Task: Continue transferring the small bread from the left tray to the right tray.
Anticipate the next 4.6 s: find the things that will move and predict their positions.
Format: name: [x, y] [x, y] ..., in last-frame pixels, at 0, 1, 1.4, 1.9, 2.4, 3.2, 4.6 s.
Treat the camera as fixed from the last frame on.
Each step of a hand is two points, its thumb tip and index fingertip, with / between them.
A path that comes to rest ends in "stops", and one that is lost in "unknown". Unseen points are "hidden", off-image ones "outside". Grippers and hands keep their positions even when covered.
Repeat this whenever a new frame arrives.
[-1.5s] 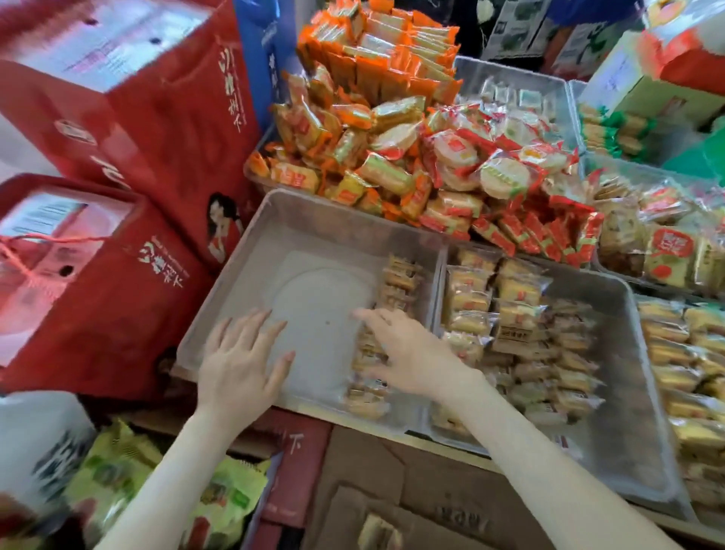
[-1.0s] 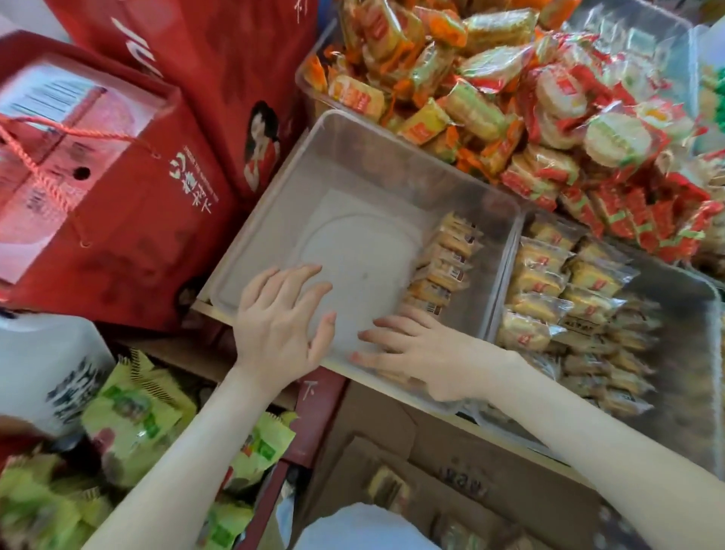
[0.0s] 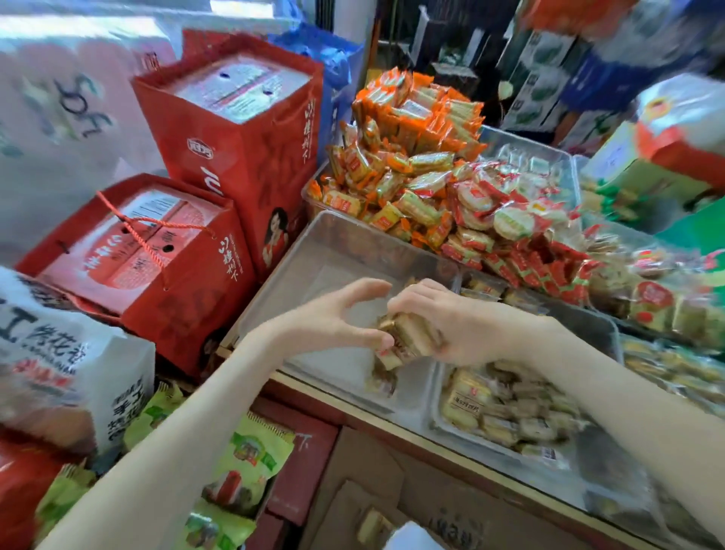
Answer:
wrapped small bread: [417, 332] [593, 453] [528, 532] [463, 413] [482, 401] [549, 421] [466, 397]
wrapped small bread: [394, 345] [447, 407] [490, 542] [436, 461] [456, 445] [505, 425] [477, 384]
left hand: [397, 341]/[395, 287] [485, 418]/[469, 391] outside/[523, 490] [500, 463]/[495, 445] [524, 443]/[508, 414] [505, 421]/[496, 408] [470, 379]/[469, 374]
right hand: [414, 350]/[382, 310] [655, 434]/[659, 467] [582, 495]/[581, 534] [531, 529]/[520, 503] [562, 504]/[614, 487] [612, 501]/[557, 432] [581, 437]/[577, 394]

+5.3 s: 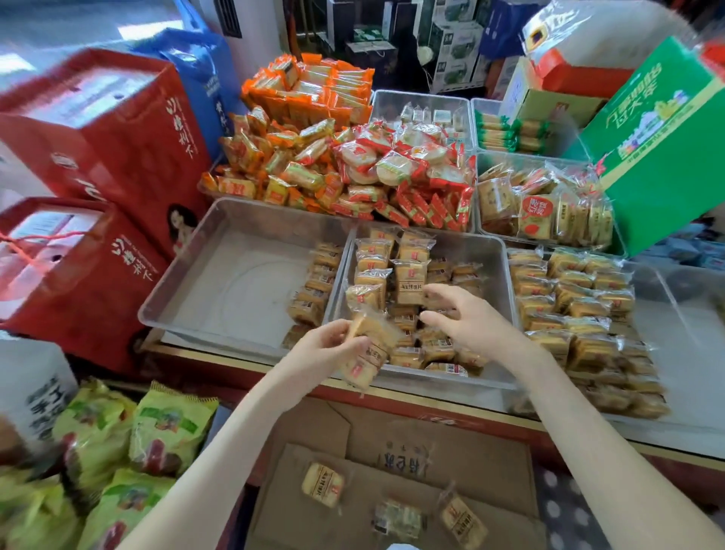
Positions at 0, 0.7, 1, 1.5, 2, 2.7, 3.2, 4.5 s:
wrapped small bread: [368, 347] [280, 348] [260, 359] [220, 362] [260, 408] [396, 374] [488, 323] hidden
left hand: [367, 337]/[373, 334] [251, 320]/[269, 333] [220, 324]/[230, 334] [210, 322]/[254, 343] [283, 376]/[308, 365] [367, 355]/[379, 341] [429, 330]/[427, 305] [337, 323]/[331, 297]
right hand: [420, 313]/[420, 282] [335, 327]/[333, 330] [330, 327]/[334, 340] [326, 355]/[318, 365] [318, 410]/[293, 378] [412, 366]/[407, 346] [488, 331]/[489, 306] [446, 349]/[448, 302]

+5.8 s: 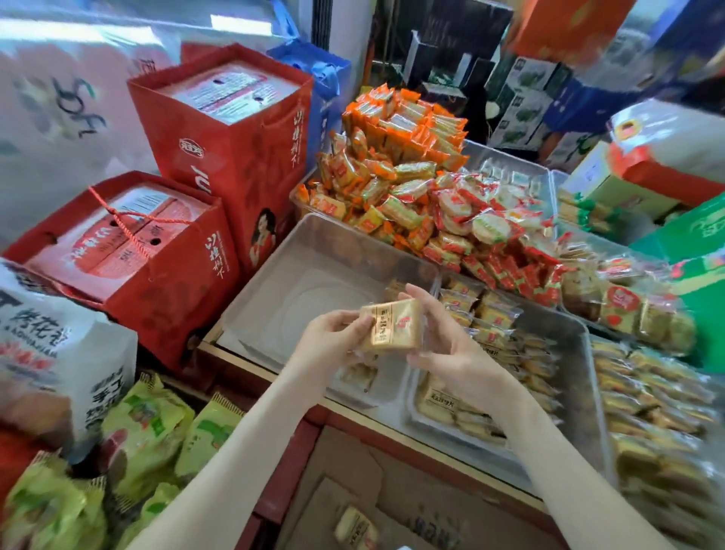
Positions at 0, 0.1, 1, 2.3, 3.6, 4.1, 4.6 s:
wrapped small bread: [394, 324] [403, 330] [465, 471] [402, 440] [454, 400] [451, 396] hidden
left hand: [368, 317]/[371, 318] [380, 318]/[380, 320] [430, 449]/[407, 447] [370, 438]/[397, 422] [426, 361]/[455, 333] [449, 413]/[459, 342] [329, 355]/[321, 323]
right hand: [398, 357]/[399, 294] [420, 352]/[422, 299] [506, 439]/[483, 429] [442, 418]/[435, 414] [441, 417]/[462, 373] [430, 410]/[470, 354] [380, 363]/[343, 326]

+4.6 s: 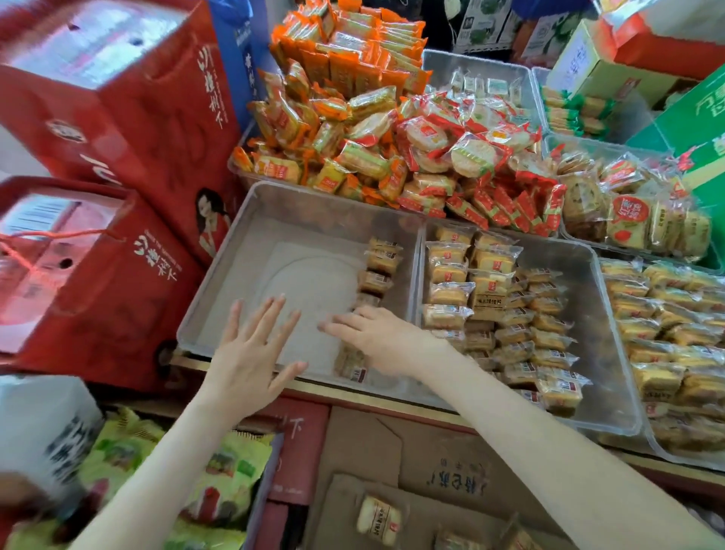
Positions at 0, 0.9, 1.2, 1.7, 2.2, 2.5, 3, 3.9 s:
wrapped small bread: [375, 282] [335, 298] [317, 306] [323, 313] [367, 352] [391, 456] [414, 547] [423, 519]
wrapped small bread: [364, 309] [364, 309] [364, 309] [364, 309] [364, 309] [364, 309] [364, 309] [344, 313]
left hand: [308, 351]/[294, 314] [301, 348]/[285, 312] [308, 332]/[278, 275] [333, 359]/[291, 291] [354, 396]/[344, 347] [368, 453]/[355, 425] [340, 490]/[343, 466] [278, 336]/[263, 310]
right hand: [369, 343]/[318, 313] [367, 322]/[338, 304] [309, 333]/[281, 288] [322, 345]/[311, 303] [380, 389]/[372, 349] [402, 449]/[391, 435] [407, 502]/[406, 470] [347, 343]/[323, 330]

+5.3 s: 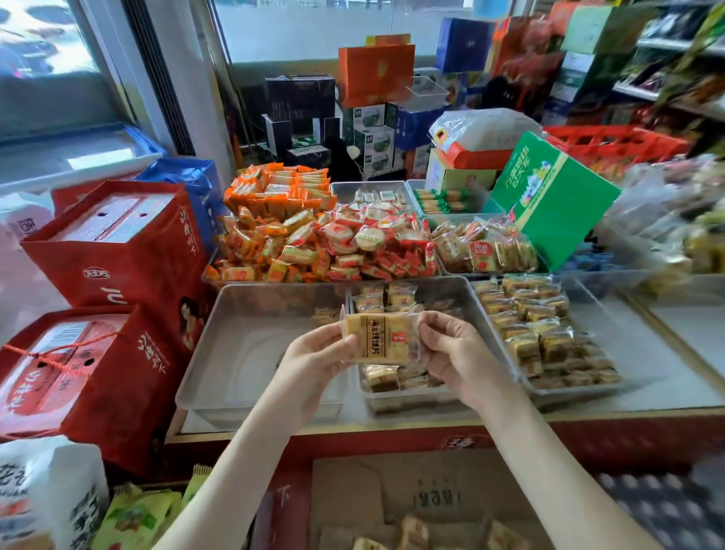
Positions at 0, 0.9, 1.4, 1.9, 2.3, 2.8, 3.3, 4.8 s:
wrapped small bread: [382, 338] [389, 342] [378, 351] [412, 335] [399, 323] stops
wrapped small bread: [318, 392] [318, 392] [318, 392] [318, 392] [318, 392] [291, 367] [280, 332] [420, 338]
left hand: [357, 340]/[364, 328] [380, 339]/[379, 332] [379, 332]/[387, 338] [393, 374]/[381, 319] [358, 355]/[338, 327] [235, 381]/[232, 393] [257, 339]/[267, 343] [398, 326]/[394, 325]
right hand: [416, 329]/[417, 328] [412, 309]/[404, 302] [378, 381]/[371, 322] [409, 338]/[410, 322] [382, 318]/[386, 284] [296, 374]/[287, 347] [259, 341]/[262, 335] [460, 349]/[457, 345]

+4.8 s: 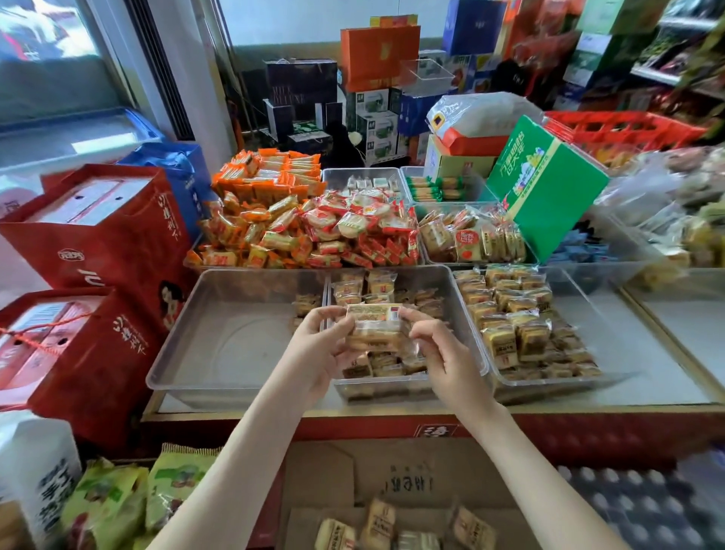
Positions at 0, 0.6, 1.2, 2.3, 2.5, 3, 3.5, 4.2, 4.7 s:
wrapped small bread: [375, 325] [392, 346] hidden hidden hidden hidden hidden hidden hidden
wrapped small bread: [303, 326] [303, 326] [303, 326] [282, 299] [289, 303] [295, 330] [290, 322] [323, 344] [388, 336]
left hand: [351, 313]/[350, 312] [325, 343]/[319, 329] [241, 353]/[230, 361] [233, 298]/[243, 297] [246, 306]/[249, 304] [241, 335]/[220, 351] [287, 333]/[289, 320] [299, 347]/[306, 337] [332, 342]/[337, 334]
right hand: [410, 337]/[407, 333] [416, 352]/[402, 331] [348, 308]/[337, 281] [266, 287]/[281, 278] [287, 282]/[292, 288] [331, 308]/[318, 320] [297, 342]/[275, 336] [352, 324]/[355, 313] [386, 339]/[384, 315]

